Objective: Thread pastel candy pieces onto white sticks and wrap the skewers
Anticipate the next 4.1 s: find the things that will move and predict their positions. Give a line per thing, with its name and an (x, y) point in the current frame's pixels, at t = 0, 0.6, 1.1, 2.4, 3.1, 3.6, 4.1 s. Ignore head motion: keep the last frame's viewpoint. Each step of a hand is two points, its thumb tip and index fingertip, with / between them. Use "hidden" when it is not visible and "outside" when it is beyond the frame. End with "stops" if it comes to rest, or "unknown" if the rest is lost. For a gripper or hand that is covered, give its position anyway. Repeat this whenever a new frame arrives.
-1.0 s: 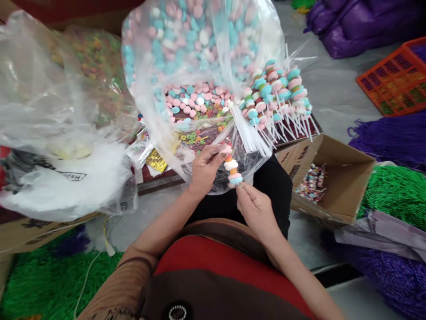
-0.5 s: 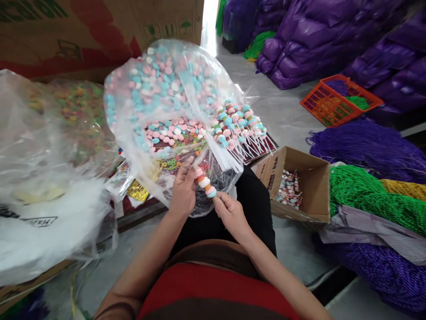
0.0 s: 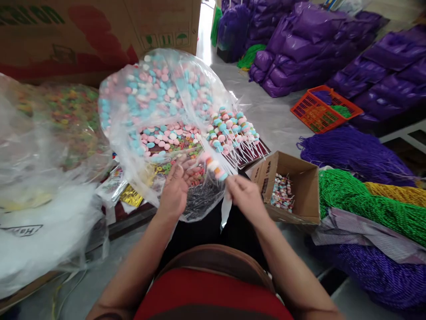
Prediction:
pastel candy skewer with orange rings: (215, 167) (235, 119) stops
white stick for green-ring skewer: hidden hidden hidden (216, 196) (215, 201) (216, 201) (219, 185)
left hand: (183, 164)/(187, 161) (180, 174)/(180, 171) (180, 179)/(180, 175) (178, 154)/(182, 153) (157, 141)/(160, 142) (167, 145)/(170, 143) (168, 148)/(168, 142)
right hand: (226, 179)/(228, 194) (233, 140)/(229, 140) (215, 161)/(216, 163) (211, 191)/(207, 194) (210, 197)/(208, 199) (211, 197)/(208, 199) (213, 182)/(211, 184)

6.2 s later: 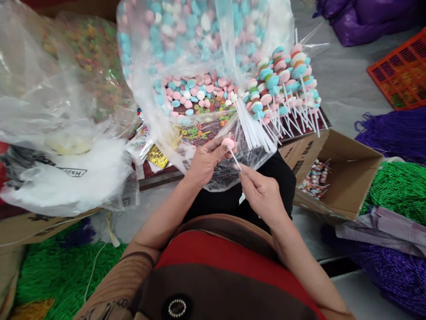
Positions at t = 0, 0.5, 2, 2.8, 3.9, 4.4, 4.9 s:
white stick for green-ring skewer: (239, 167) (246, 169) (248, 162) (228, 161) (228, 161) (239, 154) (235, 159)
pink candy disc: (228, 144) (237, 155) (247, 160) (230, 163) (230, 164) (240, 160) (237, 164)
green candy ring: hidden hidden hidden (204, 130) (217, 143) (238, 153) (235, 158)
left hand: (231, 144)/(230, 138) (240, 157)/(244, 151) (196, 132)/(199, 134) (204, 128)/(201, 126) (216, 133)/(218, 137) (197, 110)/(201, 111) (184, 106)/(187, 109)
right hand: (239, 174)/(229, 168) (247, 175)/(236, 178) (243, 166)/(236, 172) (229, 172)/(223, 179) (228, 172)/(224, 179) (235, 165)/(229, 172) (234, 168)/(227, 176)

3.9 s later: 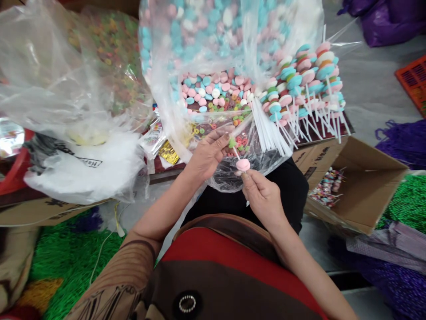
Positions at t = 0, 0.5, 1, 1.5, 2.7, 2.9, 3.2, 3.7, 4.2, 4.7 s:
white stick for green-ring skewer: (242, 162) (253, 155) (249, 160) (252, 159) (264, 129) (269, 129) (267, 131) (262, 135) (248, 162) (249, 162)
pink candy disc: (243, 164) (253, 162) (251, 165) (254, 166) (266, 137) (270, 137) (268, 139) (263, 143) (254, 167) (255, 168)
green candy ring: (232, 142) (252, 154) (249, 159) (252, 159) (264, 127) (269, 127) (266, 130) (261, 133) (247, 161) (249, 161)
blue and white candy disc pair: hidden hidden hidden hidden (252, 145) (254, 147) (254, 146) (250, 150) (235, 135) (234, 135)
left hand: (232, 132)/(233, 136) (212, 108)/(216, 109) (198, 103)/(200, 106) (212, 94)/(216, 93) (254, 143)/(248, 138) (255, 143)/(250, 143) (255, 145)/(252, 142) (259, 154)/(254, 148) (240, 130)/(239, 135) (238, 136)/(236, 131)
right hand: (241, 173)/(235, 180) (249, 166)/(241, 172) (248, 169)/(239, 177) (251, 169)/(241, 176) (255, 141)/(252, 147) (255, 145)/(259, 153) (259, 145)/(260, 155) (255, 147)/(256, 149) (257, 176)/(246, 178) (259, 177)/(248, 177)

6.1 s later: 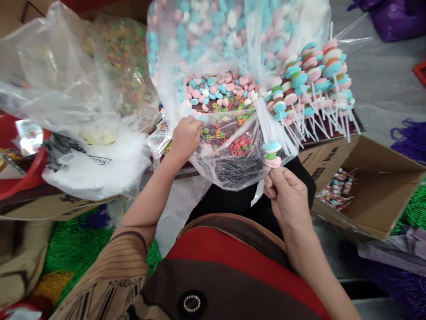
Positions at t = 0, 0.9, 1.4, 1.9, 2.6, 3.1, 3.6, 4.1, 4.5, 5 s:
white stick for green-ring skewer: (272, 156) (268, 156) (246, 158) (249, 159) (260, 157) (262, 157) (261, 157) (261, 158) (265, 151) (276, 123)
pink candy disc: (273, 162) (270, 162) (251, 166) (254, 166) (261, 166) (263, 165) (263, 166) (263, 166) (267, 160) (275, 137)
green candy ring: (272, 156) (268, 156) (247, 159) (249, 160) (260, 160) (262, 160) (261, 161) (261, 161) (265, 154) (275, 128)
blue and white candy disc pair: (271, 148) (268, 148) (243, 153) (246, 152) (259, 153) (262, 153) (261, 154) (260, 154) (264, 146) (277, 118)
yellow-green candy ring: hidden hidden (228, 131) (239, 138) (259, 146) (261, 145) (260, 147) (259, 146) (263, 139) (278, 109)
pink and white candy disc pair: hidden hidden hidden hidden hidden hidden hidden hidden (212, 96) (260, 144)
left hand: (201, 126)/(205, 128) (204, 132)/(206, 134) (229, 131)/(223, 131) (240, 141)/(235, 136) (207, 105)/(212, 106) (197, 96)/(201, 97) (206, 97)/(206, 91) (203, 100)/(206, 94) (213, 100)/(210, 92) (261, 143)/(253, 140)
right hand: (273, 165)/(267, 175) (269, 166)/(261, 173) (253, 174)/(244, 177) (255, 174)/(246, 176) (261, 167)/(253, 176) (264, 167)/(254, 176) (263, 168)/(254, 177) (263, 167)/(255, 178) (267, 161)/(258, 171) (262, 139)/(259, 145)

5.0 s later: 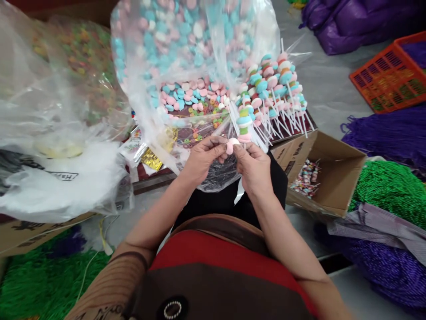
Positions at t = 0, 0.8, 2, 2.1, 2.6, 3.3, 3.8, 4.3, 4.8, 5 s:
white stick for green-ring skewer: (244, 125) (242, 130) (228, 160) (228, 160) (226, 159) (226, 156) (219, 142) (283, 64) stops
pink candy disc: (245, 138) (243, 142) (234, 169) (234, 170) (231, 172) (230, 167) (225, 154) hidden hidden hidden
green candy ring: (244, 130) (241, 135) (230, 163) (230, 164) (228, 166) (227, 161) (220, 148) hidden hidden hidden
blue and white candy disc pair: (244, 121) (241, 127) (227, 157) (228, 158) (225, 159) (223, 156) (216, 143) hidden hidden hidden
yellow-green candy ring: (244, 113) (241, 120) (223, 150) (224, 151) (223, 152) (219, 149) (211, 137) hidden hidden hidden
pink and white candy disc pair: (232, 146) (230, 150) (217, 138) (217, 138) (219, 143) (216, 143) (208, 132) hidden hidden hidden
left hand: (232, 145)/(226, 143) (231, 146)/(230, 144) (219, 139)/(214, 133) (219, 140)/(214, 134) (222, 144)/(221, 140) (220, 133)/(221, 141) (202, 118)/(211, 124) (203, 137)/(203, 133) (203, 140)/(203, 138) (203, 140)/(203, 138)
right hand: (233, 141)/(233, 146) (231, 150)/(234, 149) (235, 177)/(225, 182) (235, 177)/(225, 182) (229, 177)/(221, 185) (230, 173)/(224, 183) (235, 162)/(229, 167) (297, 78)/(291, 76) (237, 133)/(239, 133) (241, 130)/(241, 132)

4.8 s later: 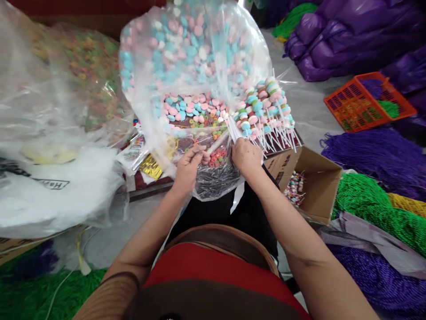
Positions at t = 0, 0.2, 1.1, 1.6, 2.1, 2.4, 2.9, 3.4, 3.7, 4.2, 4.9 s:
plain white stick: hidden hidden (232, 178) (232, 174) (233, 178) (235, 187) (242, 188) (240, 190) (239, 191) (237, 191) (234, 173)
left hand: (204, 151)/(204, 149) (204, 151)/(204, 149) (232, 154)/(228, 149) (229, 155)/(226, 151) (231, 157)/(232, 158) (235, 157)/(237, 159) (192, 114)/(192, 120) (188, 118)/(190, 118) (193, 118)/(194, 115) (195, 124)/(195, 126) (225, 145)/(217, 141)
right hand: (235, 145)/(236, 145) (238, 143)/(238, 144) (232, 186)/(232, 185) (231, 179)/(225, 178) (229, 182)/(226, 177) (231, 176)/(226, 181) (237, 176)/(230, 175) (235, 178)/(228, 178) (233, 179)/(226, 179) (234, 179)/(224, 181) (233, 177)/(223, 167)

